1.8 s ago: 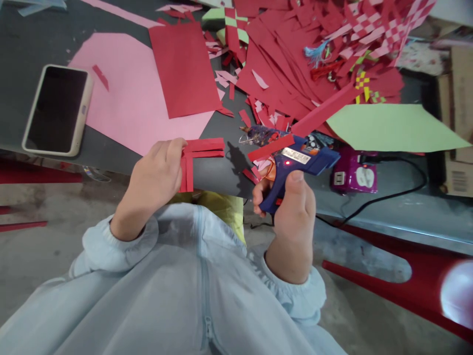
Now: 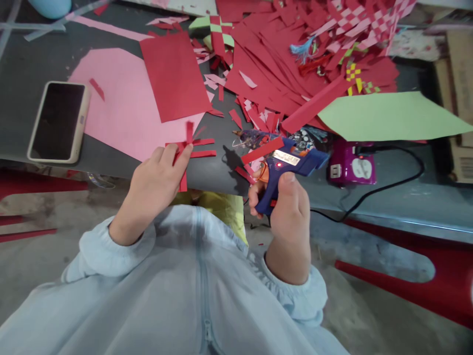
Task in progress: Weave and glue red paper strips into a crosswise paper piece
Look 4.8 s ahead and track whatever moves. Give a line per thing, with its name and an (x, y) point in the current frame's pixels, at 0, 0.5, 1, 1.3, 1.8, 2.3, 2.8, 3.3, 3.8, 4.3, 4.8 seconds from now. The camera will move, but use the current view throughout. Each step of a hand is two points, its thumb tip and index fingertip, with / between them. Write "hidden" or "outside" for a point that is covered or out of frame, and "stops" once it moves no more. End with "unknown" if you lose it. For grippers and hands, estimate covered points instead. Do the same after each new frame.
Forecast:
blue hot glue gun: (282, 165) (242, 166) (217, 164) (217, 164) (218, 164) (217, 163) (218, 165) (216, 163) (216, 163) (214, 162) (226, 163)
left hand: (173, 171)/(188, 147) (170, 170)/(180, 141) (166, 170)/(176, 142) stops
right hand: (285, 171)/(257, 192) (246, 174)/(227, 189) (220, 172)/(210, 189) (221, 172)/(213, 192) (221, 172)/(215, 194) (221, 171)/(211, 190) (220, 173)/(210, 191) (220, 172)/(213, 192) (220, 171)/(214, 193) (220, 170)/(210, 189) (230, 169)/(216, 187)

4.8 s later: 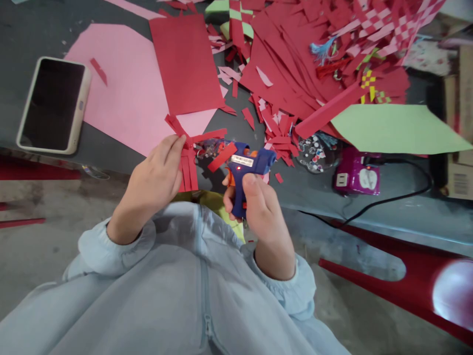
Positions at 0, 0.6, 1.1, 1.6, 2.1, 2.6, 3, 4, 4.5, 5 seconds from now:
blue hot glue gun: (239, 165) (315, 160) (309, 162) (303, 162) (300, 163) (317, 165) (357, 175) (291, 155) (299, 151) (299, 151)
woven red paper strip piece: (190, 154) (192, 154) (194, 152) (194, 152) (194, 152) (194, 151) (191, 149) (207, 139) (233, 132) (232, 96)
left hand: (175, 169)/(184, 138) (176, 168)/(187, 148) (179, 166)/(187, 147) (180, 164)/(189, 148) (179, 166)/(188, 148) (177, 161)/(188, 141) (181, 153)/(185, 129) (202, 147)/(198, 140) (228, 136)/(219, 137) (229, 96)/(212, 103)
right hand: (245, 172)/(226, 189) (322, 163)/(279, 177) (316, 167)/(273, 182) (310, 169)/(269, 179) (306, 168)/(269, 179) (322, 173)/(278, 190) (339, 192)/(313, 199) (287, 165)/(299, 166) (305, 165)/(307, 167) (314, 111)/(289, 133)

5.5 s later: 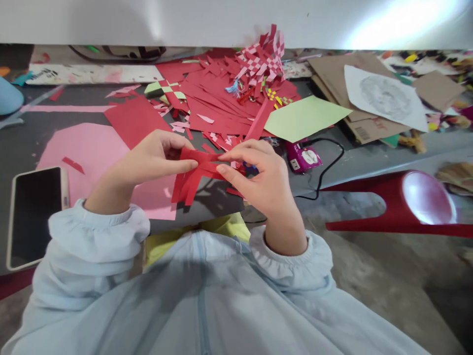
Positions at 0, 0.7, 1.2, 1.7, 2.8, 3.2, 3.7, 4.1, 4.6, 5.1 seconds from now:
woven red paper strip piece: (195, 167) (208, 160) (207, 160) (203, 162) (207, 157) (207, 154) (211, 155) (212, 157) (211, 160) (209, 161)
left hand: (201, 167)/(195, 168) (219, 166)/(211, 170) (219, 165)/(211, 170) (214, 161)/(209, 163) (217, 167)/(209, 157) (219, 165)/(207, 156) (215, 156)/(210, 156) (214, 155)/(213, 157) (216, 158)/(214, 160) (216, 159)/(213, 159)
right hand: (217, 166)/(218, 164) (226, 161)/(230, 166) (226, 157)/(228, 166) (221, 158)/(224, 168) (241, 141)/(236, 161) (220, 153)/(221, 164) (223, 147)/(221, 161) (242, 135)/(238, 158) (242, 139)/(245, 149) (233, 144)/(237, 159)

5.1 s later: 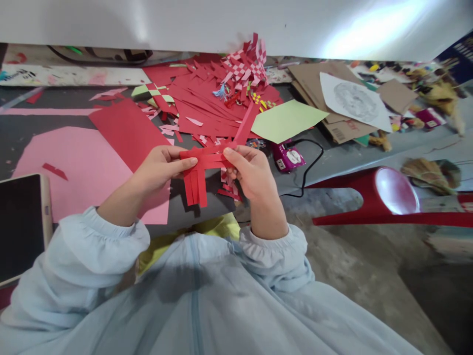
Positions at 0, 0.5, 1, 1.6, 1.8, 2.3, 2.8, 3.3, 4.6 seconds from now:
woven red paper strip piece: (200, 164) (199, 162) (199, 161) (199, 162) (198, 162) (198, 170) (197, 185) (200, 175) (202, 159)
left hand: (206, 162)/(204, 162) (207, 169)/(200, 163) (205, 169)/(201, 158) (204, 170)/(202, 157) (206, 171)/(202, 161) (206, 181)/(201, 173) (210, 186)/(190, 192) (210, 176)/(196, 186) (205, 164)/(196, 172)
right hand: (222, 147)/(227, 162) (229, 142)/(230, 162) (224, 160)/(231, 148) (224, 157)/(231, 147) (221, 156)/(229, 147) (222, 155)/(224, 148) (203, 173)/(203, 179) (233, 153)/(231, 161) (200, 171)/(201, 174)

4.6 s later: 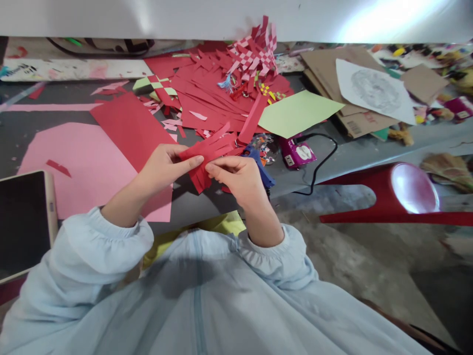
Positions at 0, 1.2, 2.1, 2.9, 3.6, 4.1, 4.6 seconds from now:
woven red paper strip piece: (205, 156) (206, 168) (206, 170) (208, 172) (208, 177) (213, 174) (214, 173)
left hand: (208, 161)/(199, 169) (209, 175)/(206, 174) (212, 176)/(208, 176) (209, 166)/(192, 184) (214, 169)/(200, 184) (216, 168)/(205, 183) (214, 168)/(204, 183)
right hand: (203, 168)/(204, 171) (210, 161)/(206, 166) (217, 159)/(217, 158) (250, 139)/(249, 146) (218, 161)/(219, 163) (239, 152)/(240, 152) (258, 143)/(257, 145)

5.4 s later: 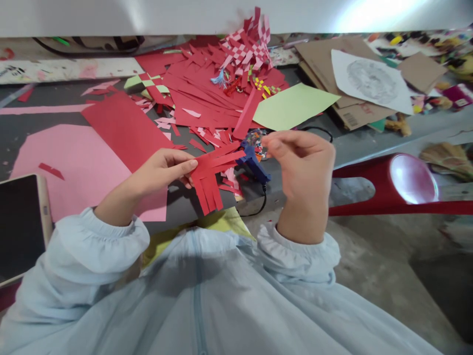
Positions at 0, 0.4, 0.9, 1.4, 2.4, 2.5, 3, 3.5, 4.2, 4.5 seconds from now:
left hand: (205, 166)/(198, 179) (205, 170)/(193, 184) (203, 176)/(191, 182) (203, 175)/(193, 182) unknown
right hand: (265, 141)/(270, 143) (231, 172)/(234, 173) (242, 151)/(245, 151) (419, 106)/(402, 120) (252, 163)/(253, 165) (274, 149)/(273, 152) (268, 156)/(269, 157) (217, 175)/(218, 167) (212, 170)/(215, 167) (213, 166)/(213, 166)

